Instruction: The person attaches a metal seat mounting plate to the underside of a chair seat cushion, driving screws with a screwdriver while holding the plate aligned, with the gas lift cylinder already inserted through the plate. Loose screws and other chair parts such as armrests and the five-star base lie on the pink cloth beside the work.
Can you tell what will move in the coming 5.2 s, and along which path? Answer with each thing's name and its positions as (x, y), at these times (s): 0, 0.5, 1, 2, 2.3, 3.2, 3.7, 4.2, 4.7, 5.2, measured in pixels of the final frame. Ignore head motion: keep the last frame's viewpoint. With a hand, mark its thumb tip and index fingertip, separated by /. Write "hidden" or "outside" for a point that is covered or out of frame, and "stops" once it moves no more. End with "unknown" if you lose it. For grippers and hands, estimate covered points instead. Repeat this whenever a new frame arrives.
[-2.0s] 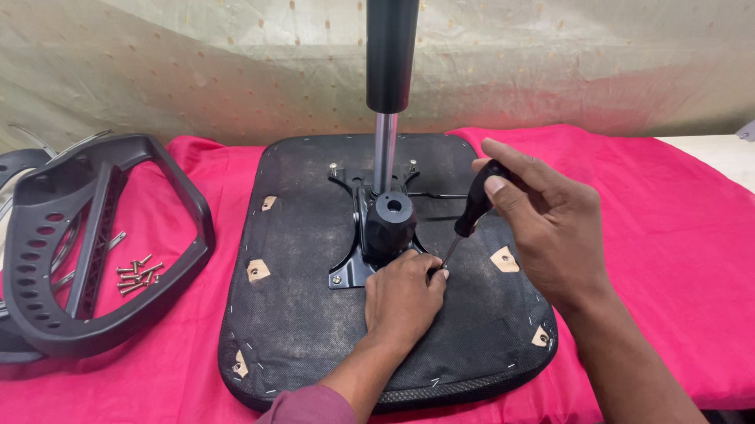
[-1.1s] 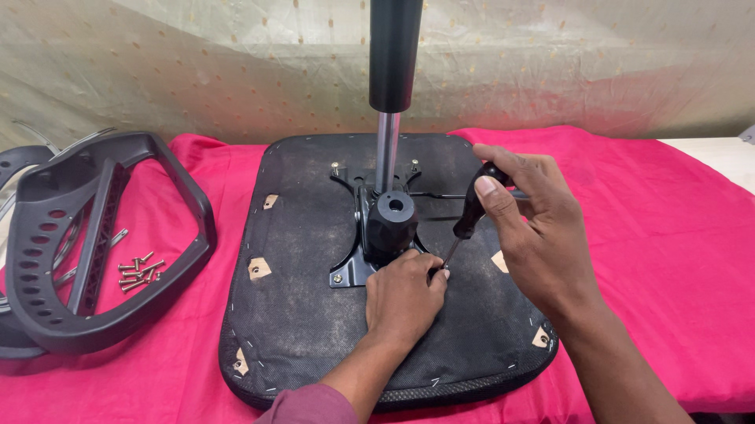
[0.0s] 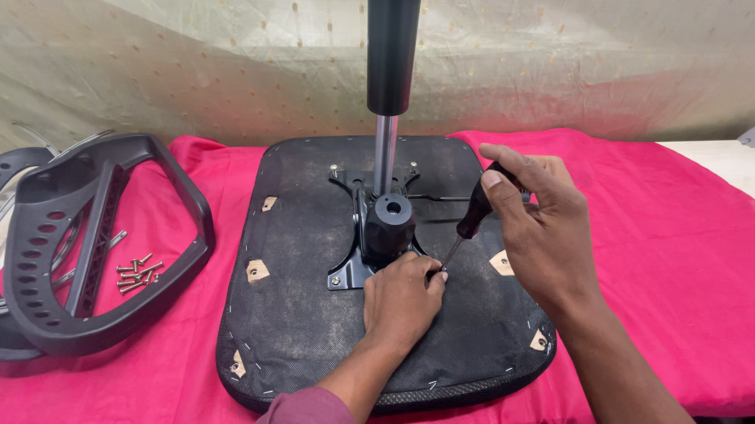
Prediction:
right hand: (488, 179)/(484, 150) (481, 183)/(481, 148) (474, 185)/(476, 160) (465, 194)/(467, 158) (483, 192)/(473, 151) (474, 189)/(483, 159) (480, 187)/(480, 159) (478, 190)/(478, 153) (476, 191)/(478, 158) (470, 189)/(473, 152)

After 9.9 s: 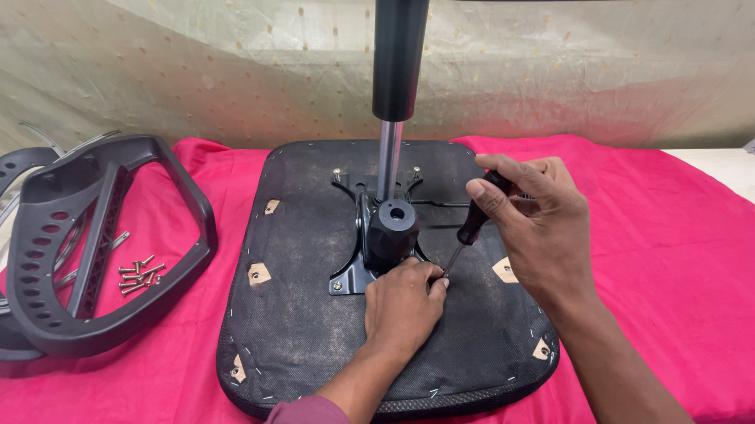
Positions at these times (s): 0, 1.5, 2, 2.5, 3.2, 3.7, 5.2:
right hand: (472, 187)/(480, 157) (474, 189)/(475, 152) (462, 185)/(462, 146) (448, 195)/(465, 164) (466, 189)/(472, 157) (472, 174)/(468, 136) (463, 194)/(468, 167)

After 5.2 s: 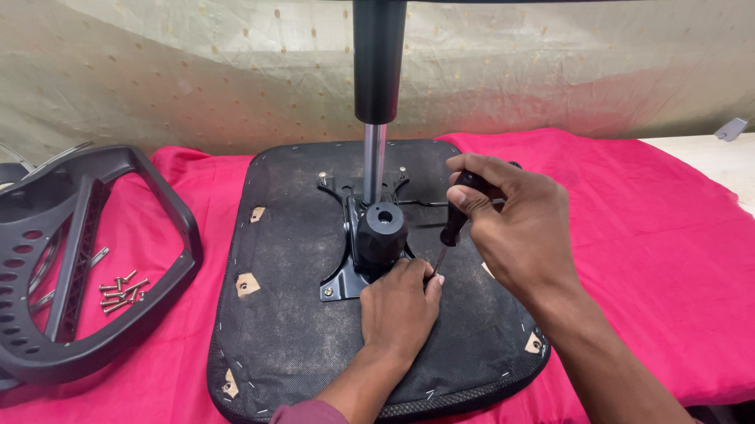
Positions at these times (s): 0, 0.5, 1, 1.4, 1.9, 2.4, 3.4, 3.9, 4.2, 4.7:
right hand: (452, 192)/(455, 165) (451, 186)/(460, 162) (447, 203)/(430, 167) (451, 187)/(455, 158) (445, 186)/(439, 139) (453, 204)/(440, 173) (448, 208)/(442, 169) (432, 191)/(441, 161) (431, 189)/(429, 156) (445, 205)/(433, 163)

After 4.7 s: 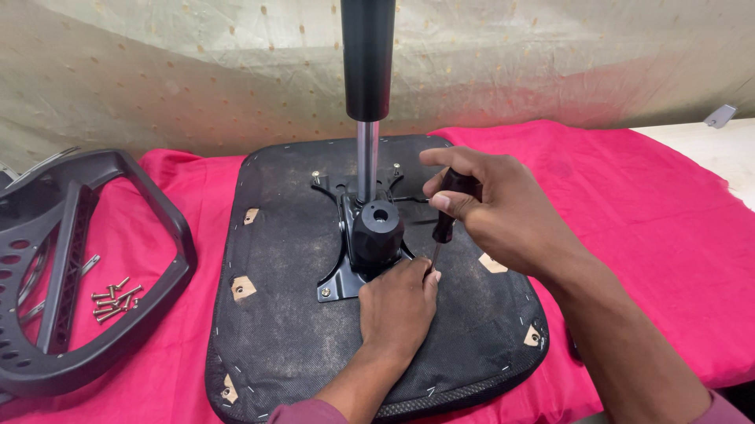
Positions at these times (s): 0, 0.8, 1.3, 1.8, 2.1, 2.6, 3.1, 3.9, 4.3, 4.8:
black-handled screwdriver: (446, 218) (451, 214) (445, 222) (452, 209) (443, 209) (390, 129) (320, 122) (307, 110) (308, 105) (309, 100)
left hand: (437, 275)/(428, 267) (437, 272)/(428, 267) (438, 274)/(429, 268) (439, 278)/(429, 271) (440, 276)/(428, 272) (369, 245)/(361, 254) (346, 208)/(309, 179) (342, 198)/(318, 164) stops
right hand: (442, 203)/(429, 160) (440, 180)/(442, 141) (435, 201)/(429, 160) (429, 198)/(440, 160) (425, 217)/(433, 152) (380, 128)/(410, 61) (309, 124)/(310, 72) (285, 102)/(290, 46) (294, 87)/(294, 45) (296, 74)/(290, 35)

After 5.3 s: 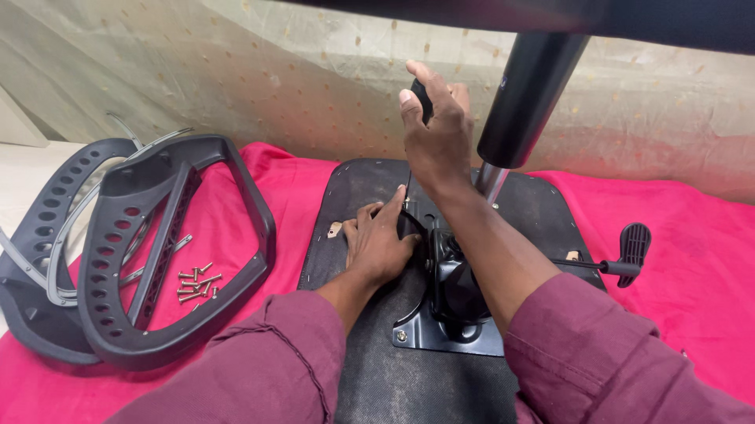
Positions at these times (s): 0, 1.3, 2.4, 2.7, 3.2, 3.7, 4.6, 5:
left hand: (418, 242)/(400, 187) (416, 240)/(406, 203) (416, 242)/(406, 206) stops
right hand: (406, 100)/(414, 67) (414, 100)/(412, 64) (422, 103)/(420, 67) (406, 108)/(416, 86) (398, 100)/(408, 75) (396, 105)/(409, 79) (418, 101)/(415, 66) (402, 102)/(406, 82)

